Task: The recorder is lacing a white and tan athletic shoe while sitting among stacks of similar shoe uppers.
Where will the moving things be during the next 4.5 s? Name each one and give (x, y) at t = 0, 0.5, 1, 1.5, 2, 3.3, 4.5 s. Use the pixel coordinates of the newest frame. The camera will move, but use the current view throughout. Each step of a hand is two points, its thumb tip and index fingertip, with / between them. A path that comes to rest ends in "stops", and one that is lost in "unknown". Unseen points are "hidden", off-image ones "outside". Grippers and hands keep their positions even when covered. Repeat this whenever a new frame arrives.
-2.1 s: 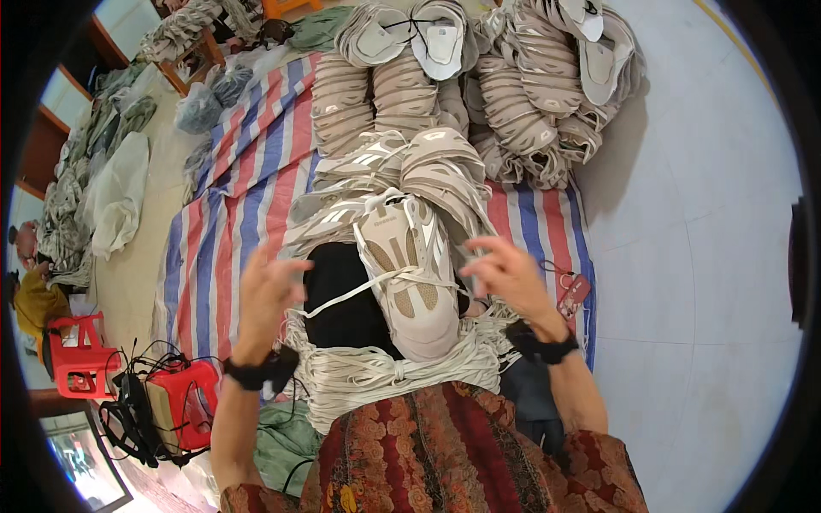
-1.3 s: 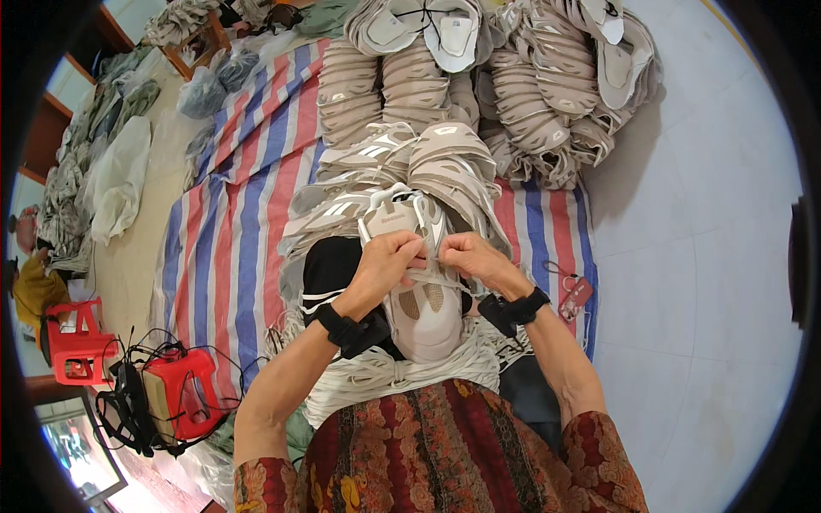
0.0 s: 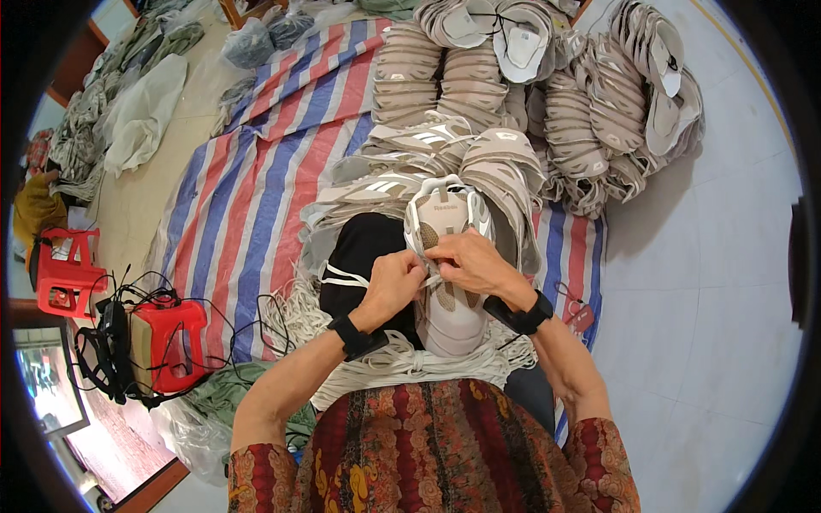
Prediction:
cream flat shoelace: (431, 276) (433, 276) (443, 264) (446, 266) (448, 265) (445, 267) (456, 271)
left hand: (423, 266)/(421, 274) (420, 269)/(420, 243) (415, 271)/(418, 253) (417, 289)/(414, 282) (418, 283)/(413, 279) (420, 257)/(413, 255) (459, 250)/(462, 246)
right hand: (445, 268)/(431, 257) (436, 264)/(433, 257) (484, 217)/(484, 212) (465, 251)/(456, 236) (577, 185)/(575, 175) (441, 244)/(440, 241) (476, 267)/(471, 235)

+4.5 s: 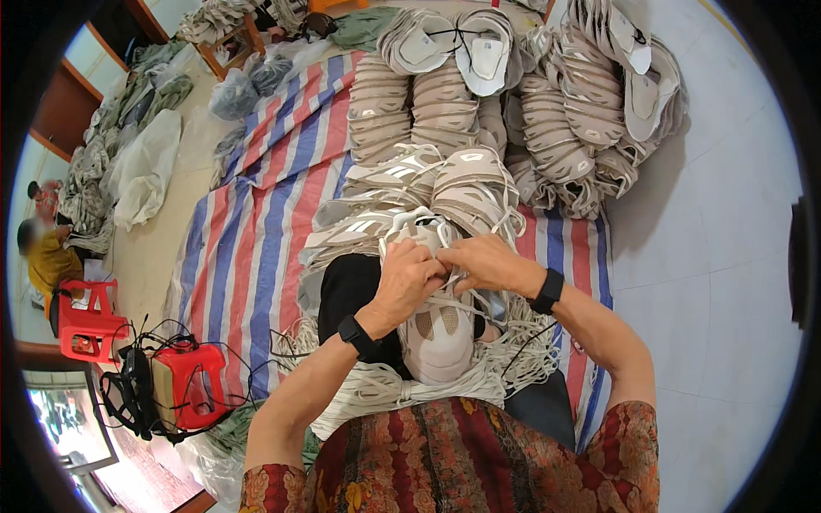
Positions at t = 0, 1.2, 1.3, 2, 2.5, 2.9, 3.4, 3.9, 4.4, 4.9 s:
cream flat shoelace: (437, 300) (425, 288) (428, 288) (426, 288) (427, 287) (420, 288) (424, 284) (425, 295) stops
left hand: (439, 279)/(439, 275) (383, 284)/(377, 273) (388, 284)/(380, 275) (397, 282)/(389, 274) (249, 279)/(239, 281) (342, 282)/(336, 262) (361, 290)/(358, 292) (170, 384)/(172, 386) (129, 406)/(126, 399) (347, 253)/(356, 247)
right hand: (458, 293)/(448, 262) (489, 337)/(486, 326) (488, 346)/(484, 336) (464, 263)/(459, 254) (462, 287)/(457, 277) (443, 280)/(440, 270) (461, 266)/(466, 261) (680, 247)/(681, 245) (731, 307)/(729, 301) (473, 282)/(466, 282)

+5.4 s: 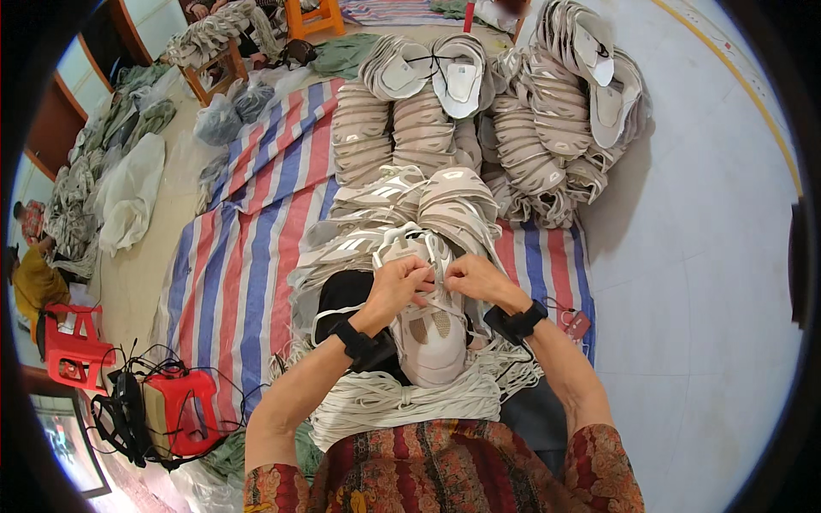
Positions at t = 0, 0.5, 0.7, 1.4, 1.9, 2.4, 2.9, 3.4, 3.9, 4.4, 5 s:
cream flat shoelace: (430, 304) (415, 301) (404, 307) (402, 307) (416, 298) (412, 300) (408, 301) (418, 297) (420, 294) (417, 296) (431, 295)
left hand: (425, 270)/(431, 275) (376, 280)/(382, 280) (385, 299)/(388, 303) (387, 297)/(386, 299) (388, 304)/(390, 300) (391, 313)/(387, 312) (387, 320)/(385, 319) (393, 314)/(392, 323) (403, 294)/(403, 309) (390, 295)/(391, 291) (431, 282)/(433, 275)
right hand: (448, 284)/(448, 284) (421, 285)/(426, 273) (407, 290)/(405, 285) (403, 294)/(397, 293) (524, 184)/(525, 177) (425, 284)/(417, 275) (424, 285)/(417, 278) (504, 210)/(499, 200) (459, 257)/(458, 245) (443, 275)/(439, 268) (449, 288)/(438, 262)

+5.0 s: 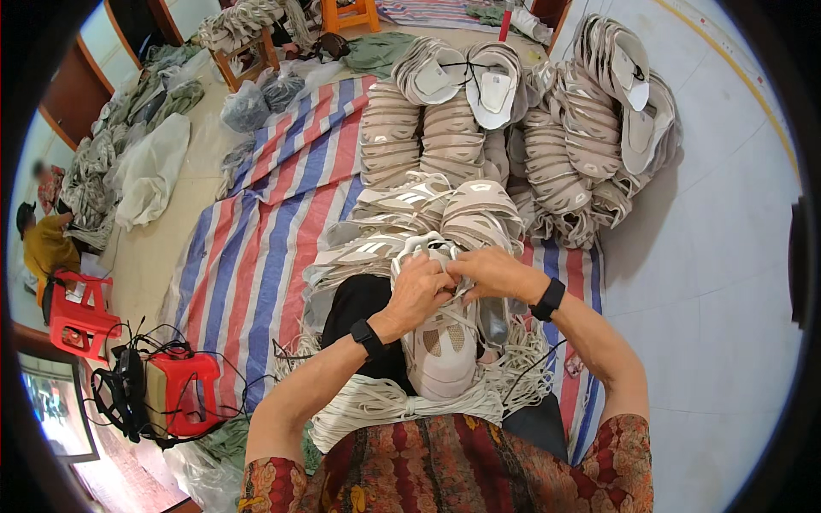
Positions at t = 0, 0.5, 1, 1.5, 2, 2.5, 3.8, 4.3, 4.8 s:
cream flat shoelace: (445, 308) (434, 303) stops
left hand: (447, 295)/(450, 289) (350, 269)/(350, 268) (312, 293)/(307, 267) (397, 294)/(390, 289) (379, 299)/(371, 291) (361, 312)/(353, 282) (395, 311)/(392, 304) (390, 307)/(386, 289) (392, 296)/(387, 298)
right hand: (464, 302)/(456, 275) (458, 299)/(465, 278) (467, 284)/(468, 261) (461, 320)/(467, 306) (476, 311)/(485, 318) (447, 289)/(442, 275) (449, 309)/(452, 301) (449, 290)/(446, 272) (462, 275)/(463, 275)

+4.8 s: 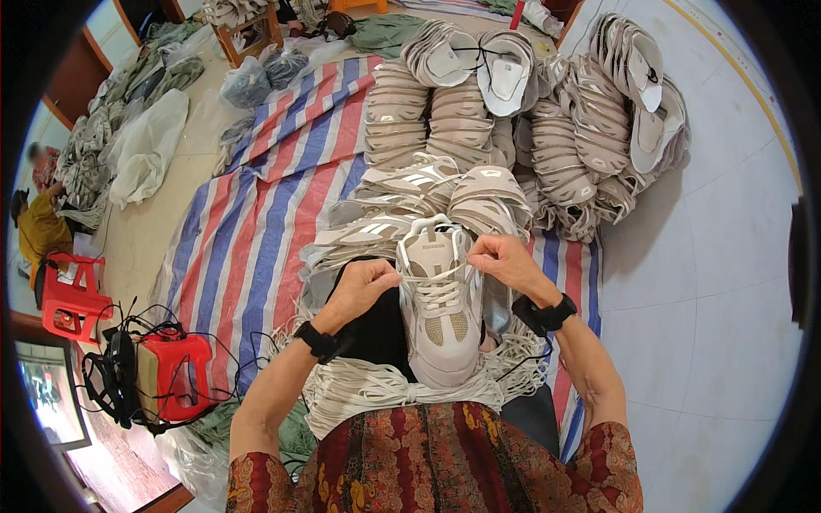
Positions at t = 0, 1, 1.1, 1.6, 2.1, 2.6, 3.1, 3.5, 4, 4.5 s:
left hand: (398, 279)/(393, 281) (400, 276)/(391, 284) (402, 272)/(394, 292) (370, 280)/(366, 287) (280, 300)/(276, 283) (311, 305)/(313, 307) (142, 361)/(137, 356) (199, 299)/(199, 284) (441, 251)/(448, 256) (439, 258)/(445, 259)
right hand: (470, 261)/(471, 261) (460, 309)/(464, 320) (454, 283)/(450, 304) (484, 272)/(488, 276) (603, 258)/(600, 258) (661, 272)/(658, 270) (695, 313)/(696, 310) (576, 307)/(575, 290) (475, 273)/(473, 279) (464, 277)/(469, 282)

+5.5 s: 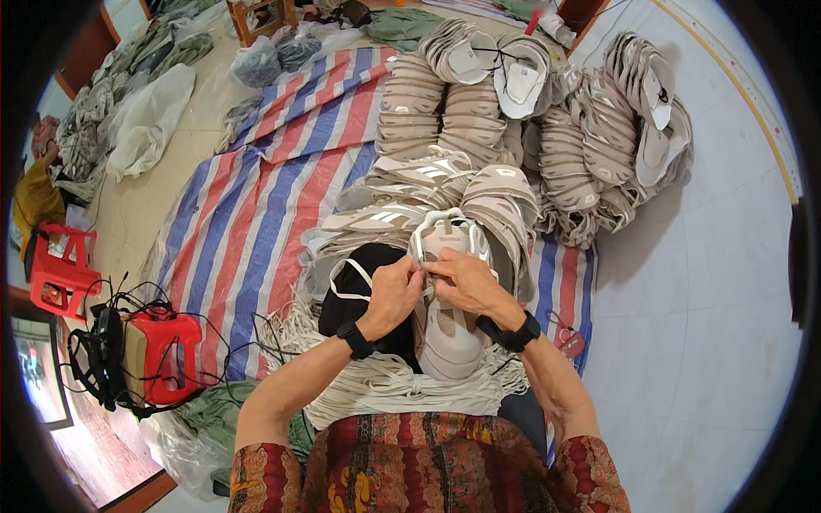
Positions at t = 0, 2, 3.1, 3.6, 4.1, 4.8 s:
cream flat shoelace: (427, 285) (447, 282) (446, 285) (446, 285) (444, 284) (449, 276)
left hand: (420, 269)/(416, 273) (432, 265)/(431, 262) (434, 263)/(430, 225) (440, 262)/(435, 228) (431, 259)/(428, 224) (428, 254)/(429, 252)
right hand: (440, 282)/(427, 269) (458, 281)/(455, 264) (467, 272)/(467, 265) (459, 268)/(458, 268) (454, 263)/(450, 256) (416, 322)/(423, 316)

